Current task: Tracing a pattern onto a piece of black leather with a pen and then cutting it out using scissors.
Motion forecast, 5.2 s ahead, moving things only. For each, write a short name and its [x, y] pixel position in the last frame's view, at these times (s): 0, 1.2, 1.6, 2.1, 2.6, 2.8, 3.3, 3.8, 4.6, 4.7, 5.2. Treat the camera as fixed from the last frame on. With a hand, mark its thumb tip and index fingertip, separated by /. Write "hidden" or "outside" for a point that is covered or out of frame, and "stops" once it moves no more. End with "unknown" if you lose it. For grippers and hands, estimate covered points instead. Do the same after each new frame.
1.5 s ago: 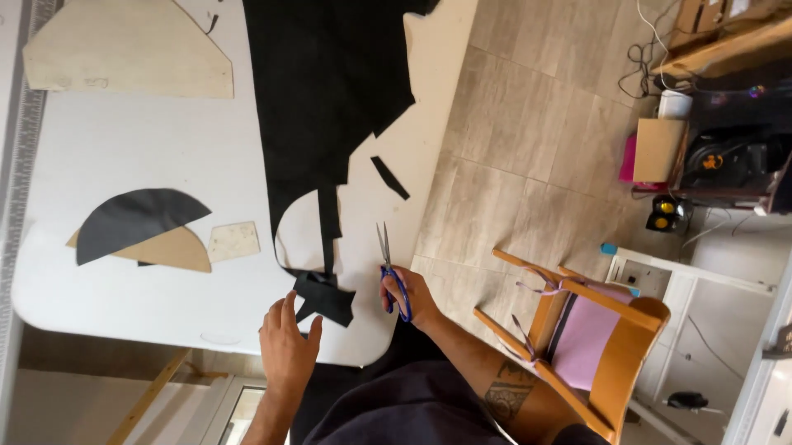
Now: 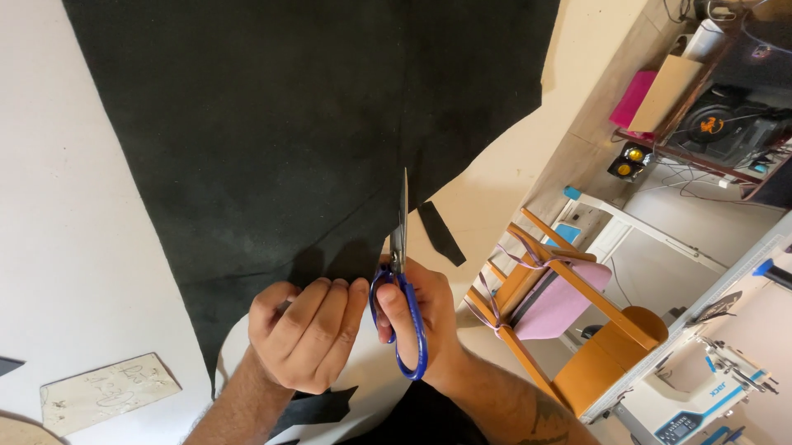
blue-handled scissors: [400, 274] [413, 242] [412, 246] [413, 233] [417, 225] [416, 219] [422, 207] [427, 185] [435, 151] [439, 136] [438, 126]
black leather piece: [285, 136] [306, 87] [307, 82] [310, 72] [313, 67] [312, 61] [322, 47] [319, 19] outside outside outside
left hand: [340, 293]/[358, 283] [362, 291]/[361, 250] [368, 291]/[363, 251] [353, 283]/[362, 251] [350, 287]/[362, 252] [350, 289]/[361, 255] [362, 296]/[363, 257] [364, 298]/[363, 260] [364, 300]/[363, 262] [365, 301]/[363, 262] [353, 299]/[363, 263]
right hand: [382, 287]/[385, 308] [401, 258]/[394, 279] [396, 256]/[394, 284] [397, 245]/[396, 276] [397, 232]/[403, 275] [401, 230]/[401, 262] [399, 211]/[411, 256] [407, 185]/[422, 231] [416, 149]/[421, 201] [420, 138]/[425, 193] [413, 122]/[428, 182]

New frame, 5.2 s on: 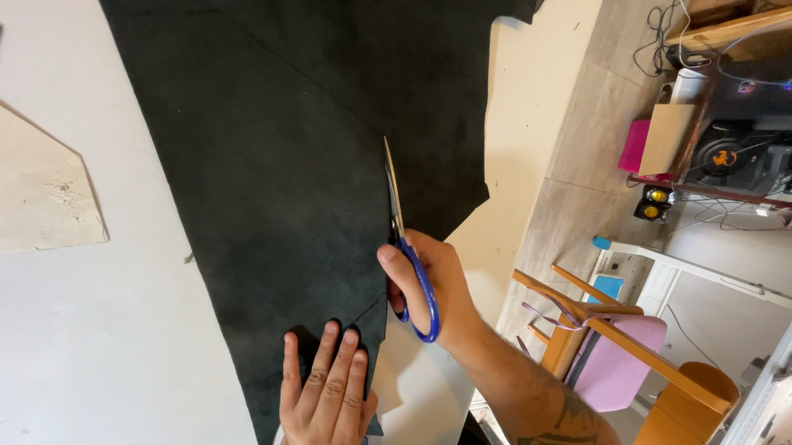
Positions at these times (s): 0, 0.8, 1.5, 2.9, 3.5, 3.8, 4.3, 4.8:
blue-handled scissors: [402, 242] [466, 324] [590, 307] [421, 161] [413, 159] [417, 160] [385, 145] [378, 137]
black leather piece: [287, 195] [281, 201] [284, 208] [248, 179] [246, 183] [244, 184] stops
left hand: [359, 386]/[365, 353] [366, 389]/[361, 352] [365, 358]/[371, 345] [355, 224]/[351, 217] [350, 226]/[349, 218] [347, 227]/[346, 218] [343, 230]/[343, 221] [341, 231]/[345, 227]
right hand: [380, 245]/[404, 282] [451, 330]/[433, 323] [584, 311]/[555, 315] [406, 175]/[408, 197] [396, 172]/[400, 192] [402, 175]/[407, 197] [365, 163]/[382, 187] [358, 158]/[397, 185]

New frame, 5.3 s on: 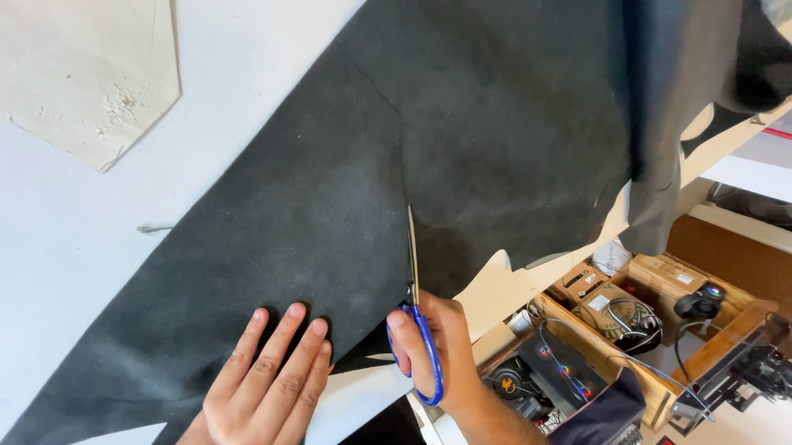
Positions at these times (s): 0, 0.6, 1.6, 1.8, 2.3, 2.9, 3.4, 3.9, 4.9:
blue-handled scissors: [415, 307] [419, 293] [421, 257] [419, 257] [417, 237] [420, 241] [487, 248] [494, 198] [472, 160]
black leather piece: [272, 247] [274, 249] [282, 252] [283, 251] [283, 251] [279, 246] [266, 239] [257, 226] [236, 233]
left hand: [326, 355]/[332, 350] [326, 358]/[332, 350] [321, 358]/[330, 349] [321, 361]/[331, 351] [326, 369]/[333, 349] [323, 355]/[323, 345] [323, 322]/[332, 279] [381, 294]/[339, 243] [310, 313]/[339, 252]
right hand: [393, 312]/[407, 350] [399, 299]/[408, 332] [399, 258]/[392, 281] [392, 260]/[401, 287] [392, 239]/[386, 258] [392, 237]/[412, 279] [476, 269]/[458, 261] [491, 225]/[469, 221] [451, 178]/[449, 188]

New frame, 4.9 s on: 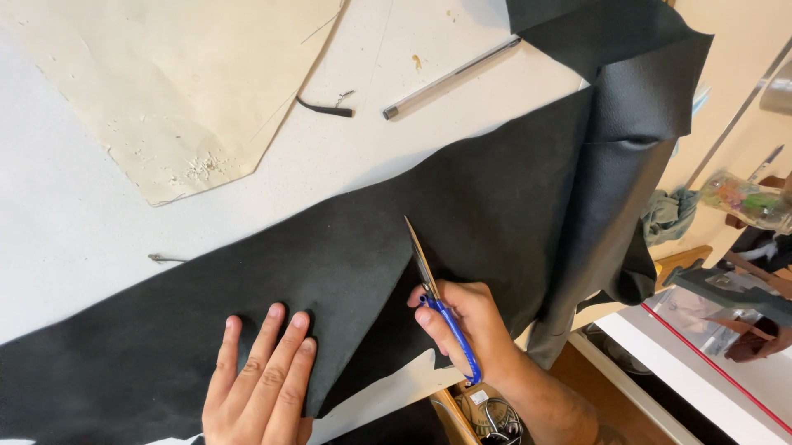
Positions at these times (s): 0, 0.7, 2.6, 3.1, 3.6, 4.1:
blue-handled scissors: [436, 299] [429, 277] outside outside outside outside
black leather piece: [241, 309] [241, 303] outside outside outside outside
left hand: [276, 395]/[314, 344] [269, 397]/[313, 347] outside outside outside outside
right hand: [417, 309]/[411, 311] [408, 292]/[406, 293] outside outside outside outside

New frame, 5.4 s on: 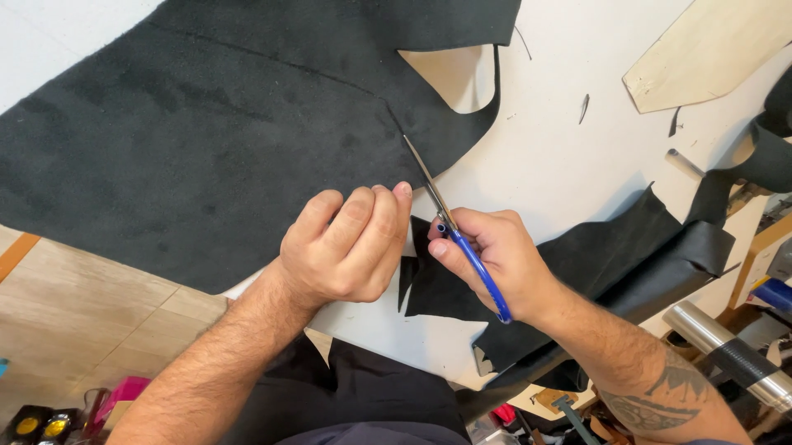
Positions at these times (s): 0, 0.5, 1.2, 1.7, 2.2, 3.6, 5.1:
blue-handled scissors: [453, 231] [449, 233] [437, 209] [446, 221] [474, 239] [478, 198] [463, 181]
black leather piece: [204, 148] [196, 150] [192, 152] [189, 160] [191, 151] [205, 161] [198, 170]
black leather scrap with looped strips: [445, 25] [442, 17] [448, 4] outside outside outside outside
left hand: [397, 189]/[403, 199] [387, 187]/[396, 196] [385, 189]/[390, 202] [379, 196]/[388, 203] [373, 211]/[384, 228] [377, 236]/[386, 246] [359, 260]/[368, 273]
right hand: [432, 233]/[438, 250] [434, 238]/[441, 261] [418, 221]/[425, 236] [428, 225]/[435, 251] [463, 270]/[450, 255] [463, 218]/[482, 227] [470, 191]/[493, 202]

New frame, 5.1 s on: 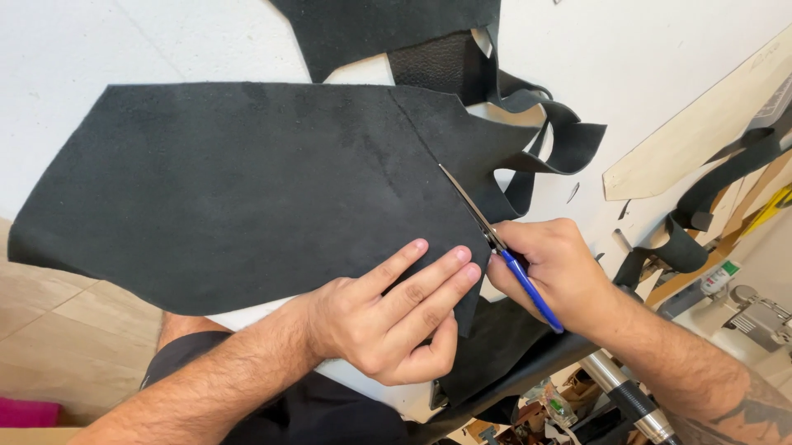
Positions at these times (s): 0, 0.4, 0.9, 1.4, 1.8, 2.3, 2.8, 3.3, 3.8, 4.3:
blue-handled scissors: [500, 248] [493, 230] [490, 222] [493, 220] [490, 207] [481, 202] [496, 196] [557, 259] [558, 268] [558, 268]
black leather piece: [247, 198] [251, 197] [252, 195] [253, 194] [266, 197] [267, 197] [273, 202] [275, 215] [291, 207] [285, 208]
black leather scrap with looped strips: [476, 74] [481, 77] [481, 69] [481, 69] [476, 64] [475, 59] [447, 63] stops
left hand: [434, 319]/[430, 328] [428, 323]/[430, 332] [423, 328]/[431, 335] [422, 336]/[435, 337] [422, 341]/[432, 349] [420, 340]/[430, 348] [421, 343]/[424, 355] [457, 354]/[445, 356] [124, 377]/[61, 354] [57, 339]/[6, 305]
right hand: [496, 254]/[519, 269] [477, 243]/[474, 234] [472, 235]/[469, 225] [490, 219]/[495, 237] [480, 209]/[470, 208] [475, 202]/[464, 204] [485, 208]/[495, 204] [533, 277]/[578, 258] [501, 302]/[530, 285] [457, 261]/[472, 237]

